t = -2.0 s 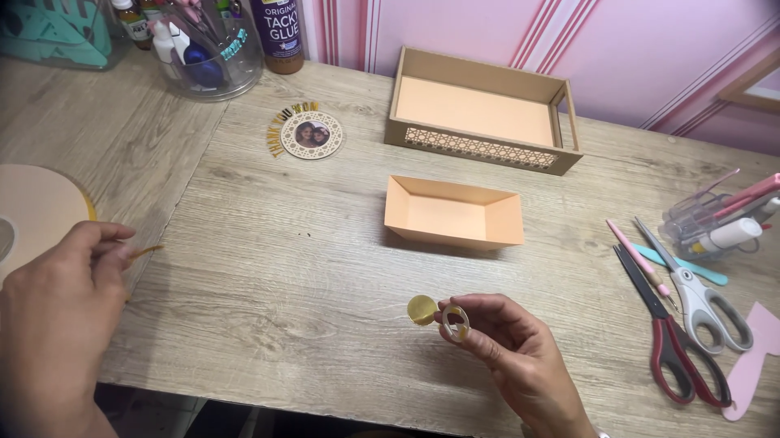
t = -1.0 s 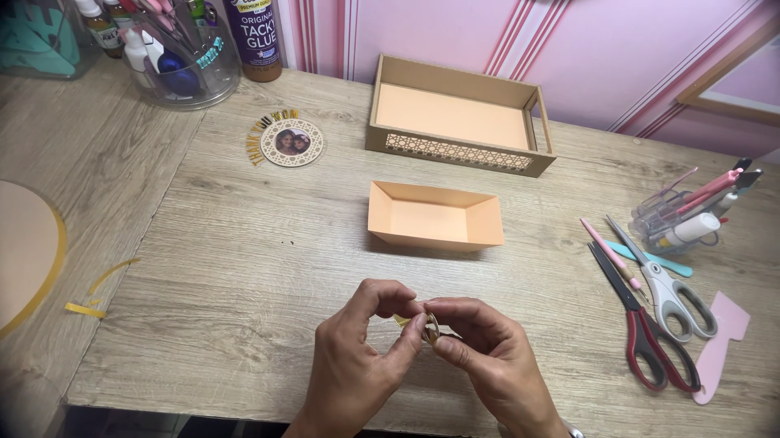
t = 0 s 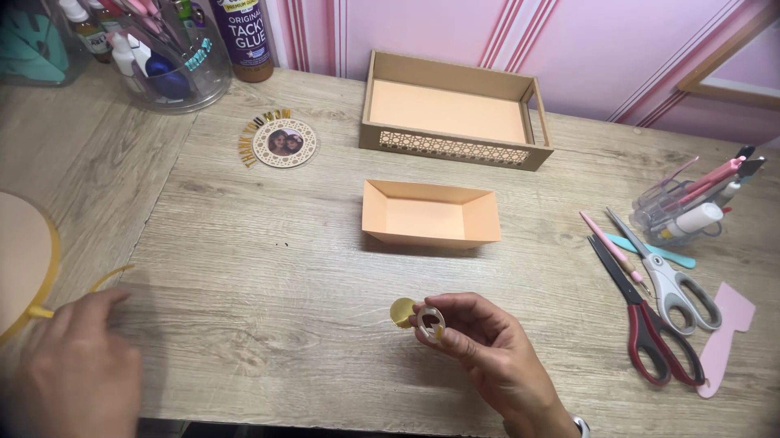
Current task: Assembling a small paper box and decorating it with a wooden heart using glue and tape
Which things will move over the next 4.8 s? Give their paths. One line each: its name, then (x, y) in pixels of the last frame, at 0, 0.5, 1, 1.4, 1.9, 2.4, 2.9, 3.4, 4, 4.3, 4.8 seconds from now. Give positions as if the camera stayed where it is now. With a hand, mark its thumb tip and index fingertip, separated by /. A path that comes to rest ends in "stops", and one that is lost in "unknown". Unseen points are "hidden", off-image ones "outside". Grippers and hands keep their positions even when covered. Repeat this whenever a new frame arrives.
wooden disc with heart cutout: (429, 324) (430, 325) (431, 329) (434, 332) (452, 315) (451, 315) (448, 318) (453, 317) (442, 320) (439, 318) (432, 320)
small yellow tape backing scrap: (438, 331) (432, 333) hidden hidden hidden hidden (89, 296) (108, 298) (82, 307) stops
left hand: (107, 325)/(129, 292) (423, 333)/(415, 329) (413, 333)/(420, 333) (413, 333)/(421, 344) (208, 315)/(213, 320) (79, 315)/(75, 293) (75, 291)/(89, 267) (69, 282)/(83, 250) (243, 302)/(240, 293) (405, 337)/(415, 330) (423, 336)/(410, 333)
right hand: (440, 334)/(431, 304) (433, 338)/(423, 310) (432, 343)/(425, 314) (435, 342)/(427, 314) (464, 329)/(454, 297) (463, 329)/(451, 297) (460, 329)/(449, 298) (466, 330)/(453, 299) (456, 331)/(443, 301) (454, 328)/(440, 299) (461, 337)/(481, 329)

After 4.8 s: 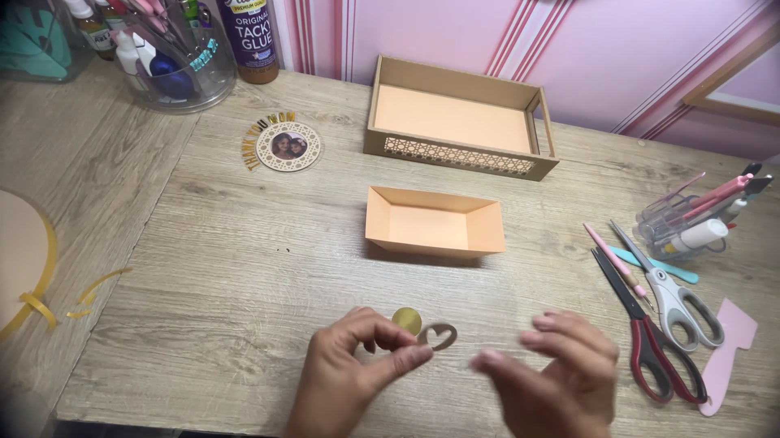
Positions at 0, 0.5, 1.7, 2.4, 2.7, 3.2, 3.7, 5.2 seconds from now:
wooden disc with heart cutout: (438, 337) (443, 342) (409, 314) (409, 313) (409, 314) (409, 314) (409, 311) (442, 283)
gold paper circle with white back: (406, 321) (406, 321) (406, 321) (406, 321) (406, 321) (409, 322) (410, 319) (441, 279)
left hand: (428, 353)/(415, 349) (425, 365)/(423, 352) (401, 353)/(405, 334) (393, 355)/(399, 336) (393, 354)/(399, 337) (414, 383)/(408, 328) (416, 376)/(406, 323) (430, 295)/(431, 248)
right hand: (468, 357)/(489, 350) (445, 361)/(461, 323) (412, 328)/(411, 299) (412, 331)/(410, 298) (412, 331)/(409, 298) (414, 331)/(410, 297) (414, 356)/(417, 302) (462, 289)/(463, 278)

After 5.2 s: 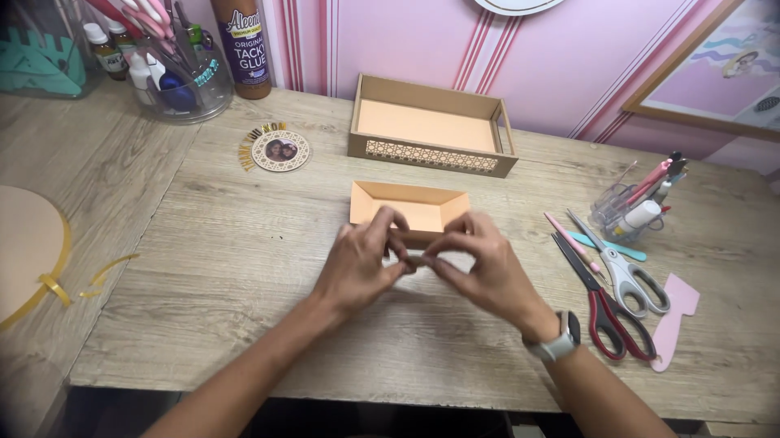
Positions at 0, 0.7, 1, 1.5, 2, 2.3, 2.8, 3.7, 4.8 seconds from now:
wooden disc with heart cutout: (416, 259) (412, 231) (411, 229) hidden hidden hidden hidden hidden hidden
gold paper circle with white back: (416, 259) (412, 231) (411, 229) (421, 268) (438, 332) (432, 339) stops
small white glue bottle with yellow tip: (639, 217) (639, 217) (639, 217) (639, 217) (668, 217) (543, 302) (468, 322) (474, 308) (521, 289)
left hand: (406, 272)/(405, 229) (398, 246)/(404, 187) (400, 238)/(407, 191) (403, 239)/(403, 236) (417, 345)/(427, 344) (411, 350)/(421, 354) stops
right hand: (432, 264)/(433, 254) (423, 231)/(426, 226) (423, 231)/(425, 226) (467, 218)/(478, 205) (651, 203)/(677, 218) (549, 296)/(541, 286) (452, 325)/(458, 322) (455, 311)/(462, 313) (521, 281)/(512, 289)

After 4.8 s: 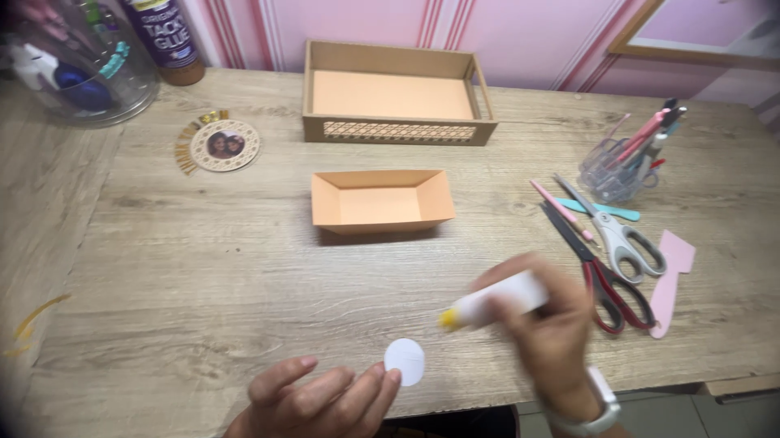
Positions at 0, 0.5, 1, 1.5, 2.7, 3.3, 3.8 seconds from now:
gold paper circle with white back: (405, 361) (396, 342) (392, 305) hidden (392, 237) (388, 235) (385, 236)
small peach paper box: (381, 202) (381, 202) (381, 202) (381, 202) (382, 245) stops
small white glue bottle with yellow tip: (497, 301) (660, 163) (629, 176) stops
left hand: (383, 378)/(394, 378) (382, 347)/(389, 357) (382, 321)/(388, 318) (360, 268)/(360, 239) (361, 251)/(376, 201) (377, 255)/(378, 197) (375, 248)/(377, 198)
right hand: (498, 281)/(489, 287) (637, 157)/(659, 164) (467, 298)/(494, 299) (425, 272)/(428, 261) (396, 224)/(399, 226) (391, 225)/(394, 225) (392, 238)/(386, 207)

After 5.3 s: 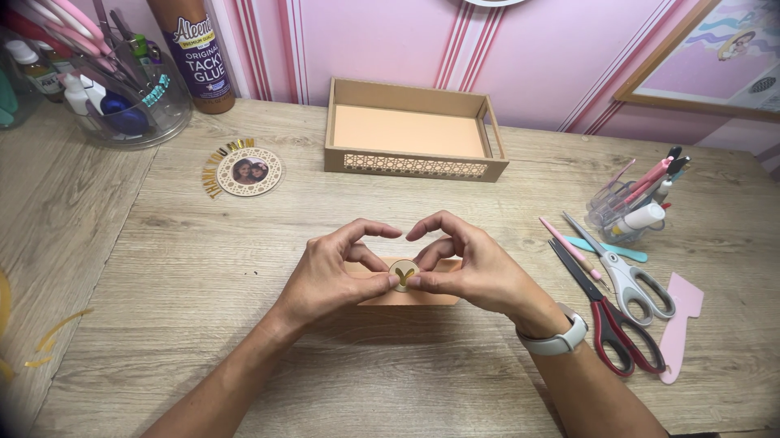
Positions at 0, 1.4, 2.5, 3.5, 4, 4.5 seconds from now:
wooden disc with heart cutout: (405, 275) (407, 294) (405, 266) (402, 287) stops
gold paper circle with white back: (405, 275) (407, 294) (405, 266) (402, 287) stops
small peach paper box: (402, 286) (407, 279) (405, 262) stops
left hand: (393, 286)/(400, 239) (392, 304)/(400, 240) (395, 276)/(391, 230) (388, 292)/(402, 246) (388, 291)/(398, 248) (347, 310)/(348, 202)
right hand: (410, 284)/(407, 241) (418, 302)/(412, 248) (417, 275)/(416, 230) (413, 294)/(406, 249) (413, 293)/(412, 254) (471, 300)/(486, 197)

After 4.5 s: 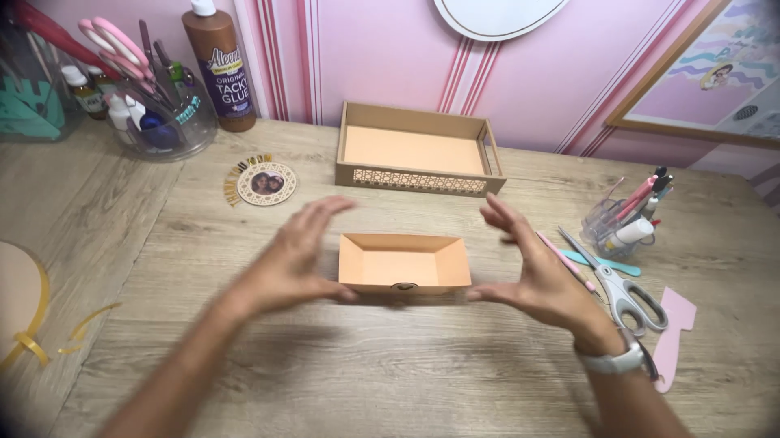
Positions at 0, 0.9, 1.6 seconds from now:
wooden disc with heart cutout: (405, 286) (406, 161) (399, 163)
gold paper circle with white back: (405, 286) (406, 161) (399, 163)
small peach paper box: (403, 264) (408, 142) (405, 150)
left hand: (353, 307)/(356, 208) (359, 122)/(359, 117) (354, 128)/(358, 135)
right hand: (468, 301)/(483, 206) (464, 149)/(468, 123) (449, 156)/(456, 140)

